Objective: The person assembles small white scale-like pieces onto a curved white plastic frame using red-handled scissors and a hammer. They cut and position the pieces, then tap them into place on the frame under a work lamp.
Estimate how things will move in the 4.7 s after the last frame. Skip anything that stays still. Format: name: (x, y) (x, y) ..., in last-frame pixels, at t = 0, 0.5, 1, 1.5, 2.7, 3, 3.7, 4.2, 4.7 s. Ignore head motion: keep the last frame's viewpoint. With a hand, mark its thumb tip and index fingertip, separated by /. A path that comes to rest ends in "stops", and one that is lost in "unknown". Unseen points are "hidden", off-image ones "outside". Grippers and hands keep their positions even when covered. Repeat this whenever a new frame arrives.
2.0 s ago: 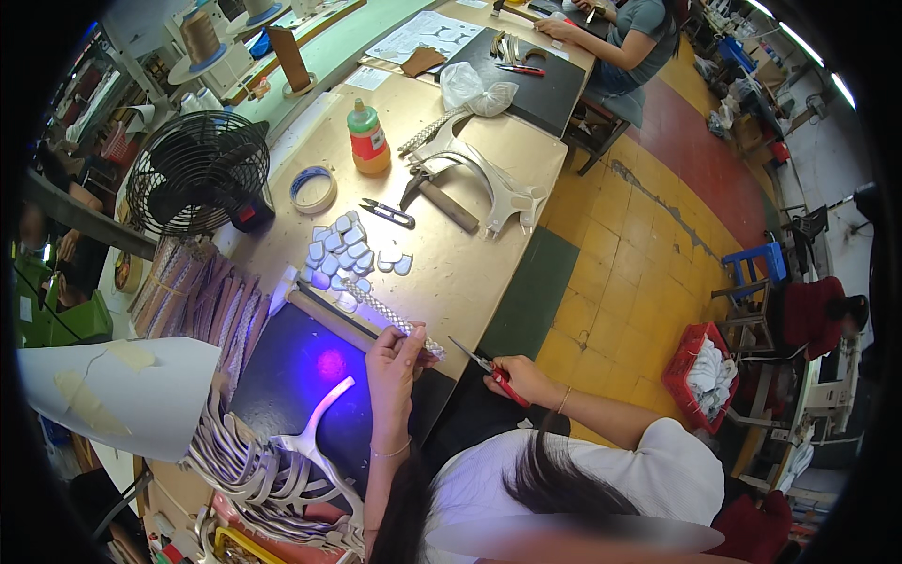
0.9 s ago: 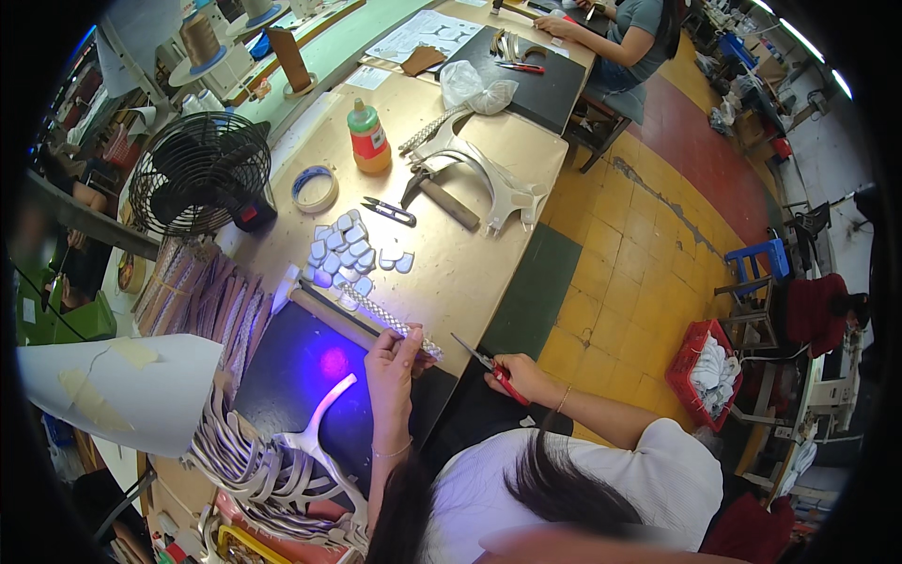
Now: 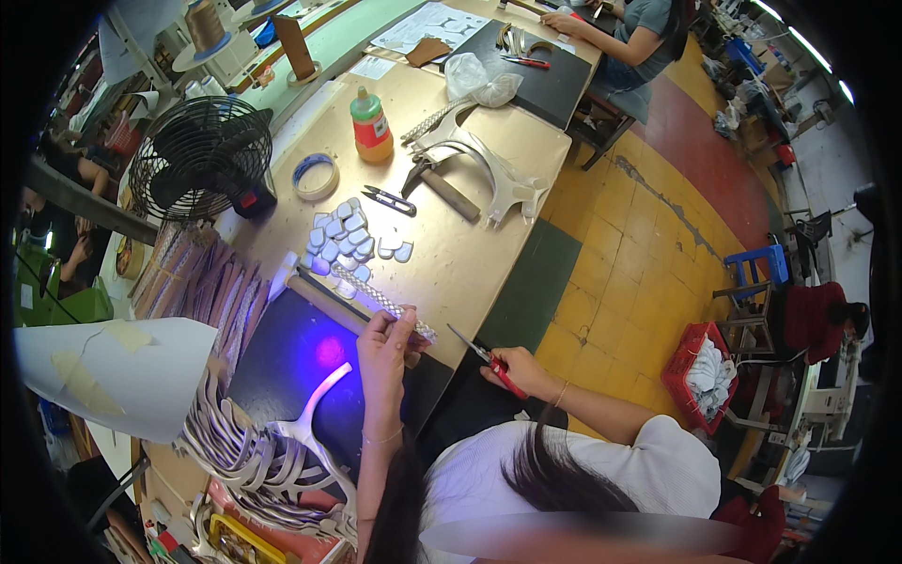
red-handled scissors: (490, 361) (496, 360) (504, 354) (500, 357) (618, 365) (621, 363) (620, 339) (625, 352) (497, 369)
braided metallic strap: (383, 302) (394, 310) (391, 294) (392, 297) (357, 309) (361, 305) (361, 304) (356, 304) (348, 286)
left hand: (410, 309)/(414, 315) (414, 310)/(418, 310) (422, 305)/(427, 317) (420, 305)/(423, 321) (380, 311)/(385, 313) (384, 312)/(388, 312) (382, 306)/(389, 307) (379, 308)/(384, 311) (379, 293)/(383, 300)
right hand: (481, 371)/(496, 370) (484, 369)/(498, 366) (490, 363)/(505, 364) (487, 365)/(505, 364) (617, 499)/(561, 486) (612, 501)/(552, 491) (636, 478)/(550, 465) (658, 442)/(588, 477) (494, 415)/(505, 372)

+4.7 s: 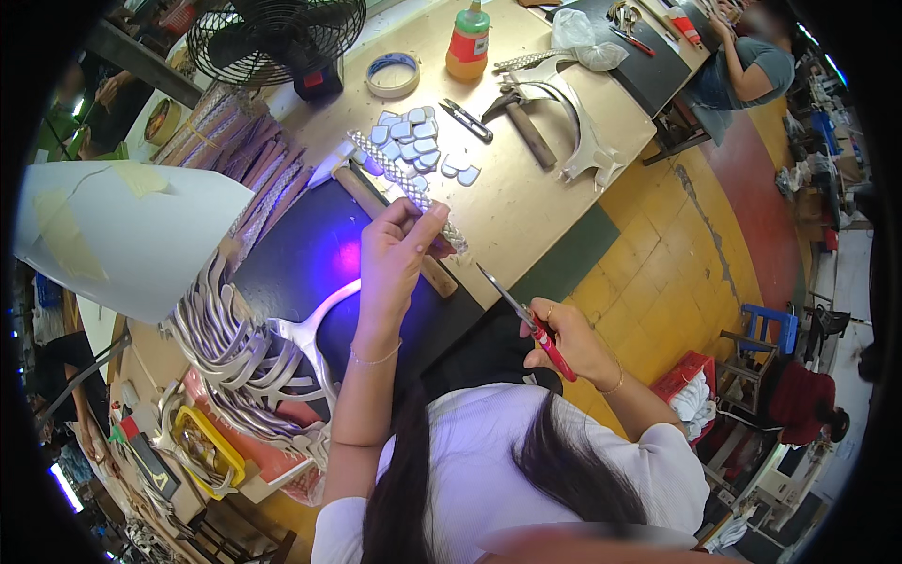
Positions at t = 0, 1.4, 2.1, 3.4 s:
red-handled scissors: (533, 324) (548, 324) (557, 325) (521, 207)
braided metallic strap: (409, 190) (465, 189) (469, 185) (354, 256)
left hand: (442, 207)/(441, 217) (499, 218)/(487, 241) (503, 213)/(491, 233) (391, 268)/(395, 267)
right hand: (519, 371)/(536, 330) (532, 356)/(554, 341) (531, 351)/(563, 336) (487, 557)/outside

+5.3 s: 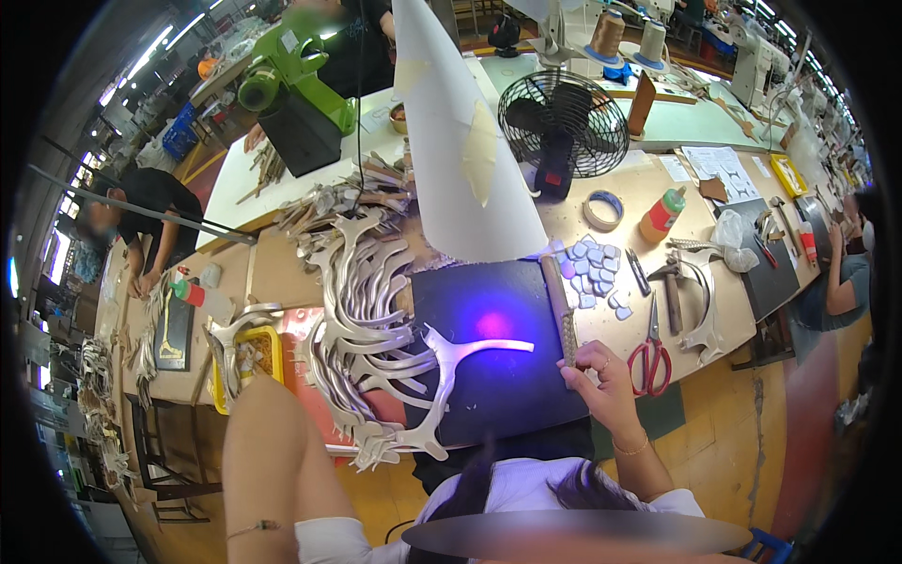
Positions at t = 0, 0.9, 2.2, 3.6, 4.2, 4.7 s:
braided metallic strap: (572, 345) (581, 315) (549, 334) (541, 329) (539, 325) (534, 325)
right hand: (562, 372)/(567, 367) (576, 345)/(575, 341) (548, 350)/(545, 348) (539, 356)/(542, 343) (538, 348)/(540, 341) (535, 348)/(537, 341)

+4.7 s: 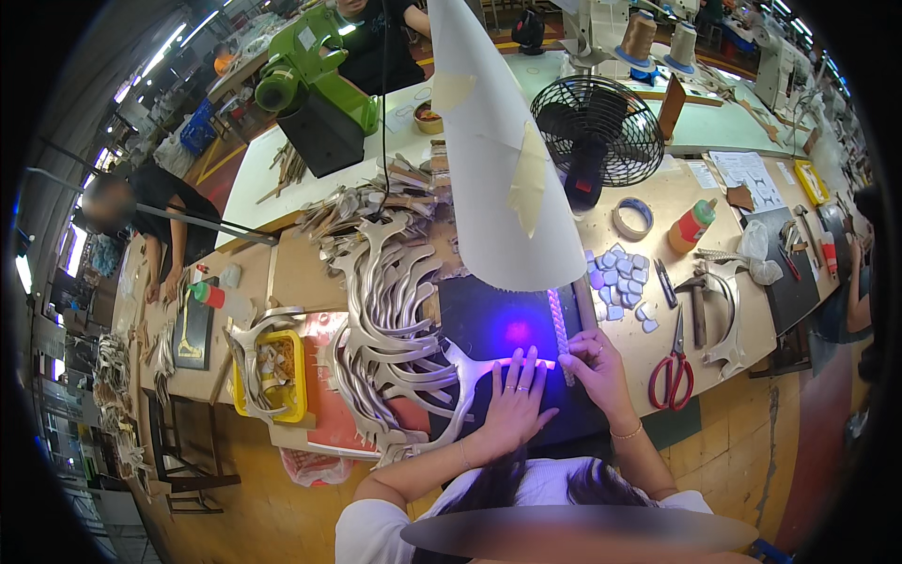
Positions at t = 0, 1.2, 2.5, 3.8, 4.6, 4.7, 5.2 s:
braided metallic strap: (561, 337) (559, 338) (517, 311) (507, 335) (499, 348) stops
right hand: (561, 360)/(564, 353) (561, 359)/(564, 352) (545, 330)/(543, 321) (528, 343)/(532, 336) (524, 355)/(532, 346) (526, 353)/(532, 343) (558, 359)/(546, 353)

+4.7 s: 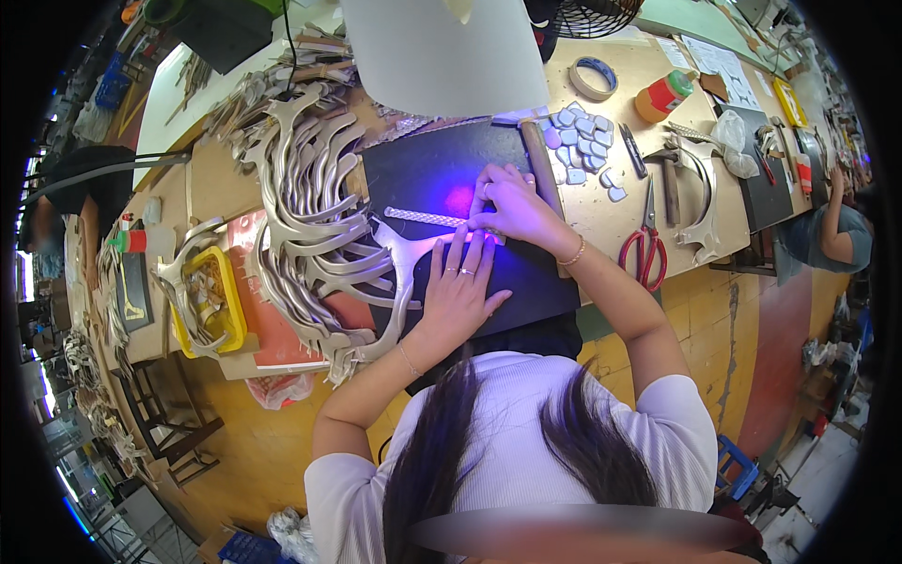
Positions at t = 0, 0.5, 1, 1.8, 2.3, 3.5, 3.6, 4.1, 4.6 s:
small pale scale-like piece: (612, 178) (612, 178) (612, 178) (612, 178) (612, 178) (602, 186) (582, 200) (592, 222) (659, 228)
small pale scale-like piece: (605, 182) (605, 182) (605, 182) (605, 182) (605, 182) (597, 190) (577, 204) (593, 218) (602, 203)
left hand: (505, 294)/(489, 242) (506, 294)/(489, 242) (493, 275)/(489, 243) (480, 247)/(489, 236) (477, 247)/(495, 231) (525, 238)/(526, 208) (552, 233)/(551, 198) (571, 226)/(590, 209) (589, 200)/(596, 190)
right hand: (475, 225)/(481, 213) (513, 230)/(498, 222) (506, 246)/(496, 228) (544, 215)/(543, 193) (613, 182)/(620, 173) (608, 190)/(612, 188) (590, 201)/(595, 197) (594, 225)/(597, 220) (662, 233)/(663, 218)

